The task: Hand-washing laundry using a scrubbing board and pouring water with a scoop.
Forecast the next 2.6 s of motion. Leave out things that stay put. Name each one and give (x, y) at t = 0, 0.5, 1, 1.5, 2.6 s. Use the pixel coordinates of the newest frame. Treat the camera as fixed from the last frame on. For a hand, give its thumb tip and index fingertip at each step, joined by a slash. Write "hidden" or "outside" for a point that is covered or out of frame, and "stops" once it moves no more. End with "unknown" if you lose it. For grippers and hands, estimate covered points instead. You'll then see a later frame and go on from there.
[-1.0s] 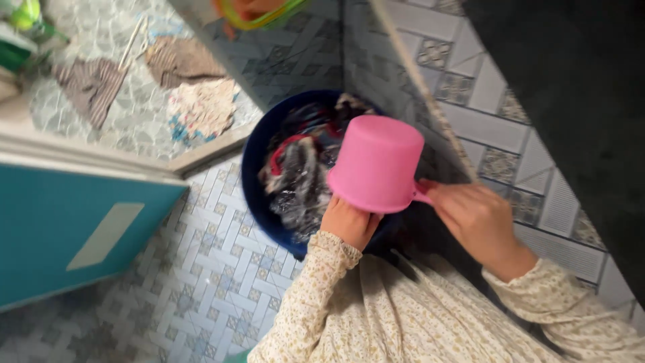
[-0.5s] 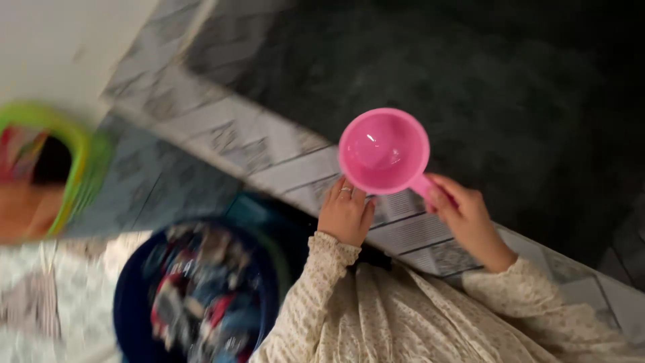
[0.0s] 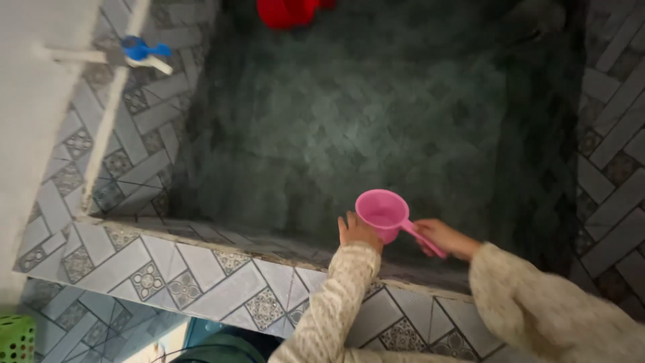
pink plastic water scoop: (383, 214) (372, 207) (317, 203) (190, 350) outside
left hand: (381, 235)/(367, 216) (382, 227)/(361, 207) (324, 235)/(271, 210) outside outside
right hand: (414, 227)/(407, 231) (387, 221)/(388, 224) (360, 224)/(361, 228) outside/(257, 362) outside

